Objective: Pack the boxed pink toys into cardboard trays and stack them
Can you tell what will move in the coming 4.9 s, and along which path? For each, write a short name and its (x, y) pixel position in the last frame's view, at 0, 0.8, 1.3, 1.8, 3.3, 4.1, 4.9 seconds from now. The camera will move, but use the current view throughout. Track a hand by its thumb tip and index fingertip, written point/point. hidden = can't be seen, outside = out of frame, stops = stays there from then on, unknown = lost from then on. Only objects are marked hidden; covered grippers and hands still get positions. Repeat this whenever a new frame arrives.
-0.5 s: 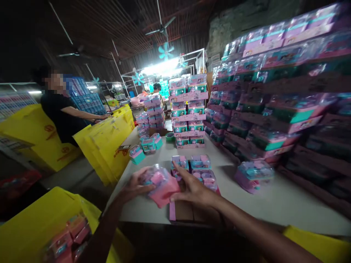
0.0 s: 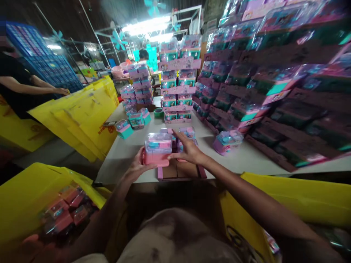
pink toy box with clear lid: (158, 149) (167, 148) stops
teal toy box with clear lid: (124, 129) (124, 129) (124, 129) (124, 129) (188, 152) (193, 162) (193, 162)
left hand: (158, 164)/(152, 146) (158, 160)/(160, 155) (161, 150)/(158, 138) (174, 155)/(175, 140) (196, 177)/(196, 164) (188, 171)/(183, 174) (135, 123)/(131, 122)
right hand: (164, 158)/(165, 133) (170, 154)/(166, 140) (173, 153)/(171, 136) (180, 153)/(176, 140) (197, 156)/(198, 144) (207, 167)/(202, 169) (207, 153)/(203, 139)

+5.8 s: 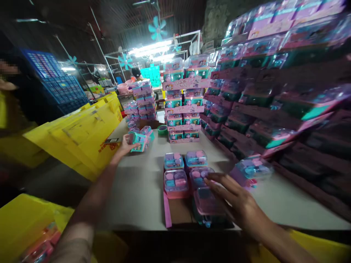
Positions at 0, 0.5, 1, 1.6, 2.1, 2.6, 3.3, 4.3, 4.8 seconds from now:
teal toy box with clear lid: (137, 142) (178, 195) (178, 209) stops
left hand: (142, 144)/(134, 137) (172, 214)/(163, 203) (169, 218)/(170, 207) (188, 213)/(190, 192) (186, 212)/(186, 188) unknown
right hand: (215, 192)/(199, 179) (182, 216)/(179, 166) (179, 213)/(161, 186) (209, 217)/(200, 187) (211, 215)/(200, 186) (216, 172)/(209, 162) (193, 163)/(186, 154) (202, 180)/(194, 174) (201, 179)/(192, 174)

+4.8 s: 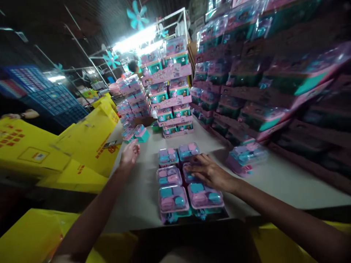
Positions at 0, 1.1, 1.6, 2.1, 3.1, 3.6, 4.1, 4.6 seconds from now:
left hand: (141, 140)/(143, 143) (156, 153)/(156, 144) (159, 152)/(159, 146) (152, 170)/(161, 166) (176, 210)/(181, 196) (169, 168)/(169, 157) unknown
right hand: (192, 173)/(184, 169) (200, 148)/(195, 140) (201, 148)/(200, 143) unknown

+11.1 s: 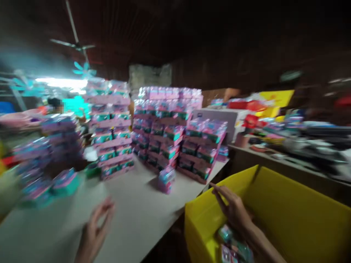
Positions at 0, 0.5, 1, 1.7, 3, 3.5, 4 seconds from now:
right hand: (215, 192)/(207, 187) (225, 180)/(217, 173) (173, 197)/(166, 195) (100, 237)/(96, 225) (113, 226)/(104, 219) unknown

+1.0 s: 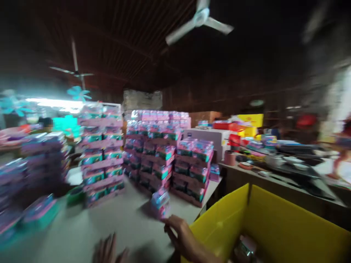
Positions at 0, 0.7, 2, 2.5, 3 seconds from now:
right hand: (166, 226)/(159, 223) outside outside unknown

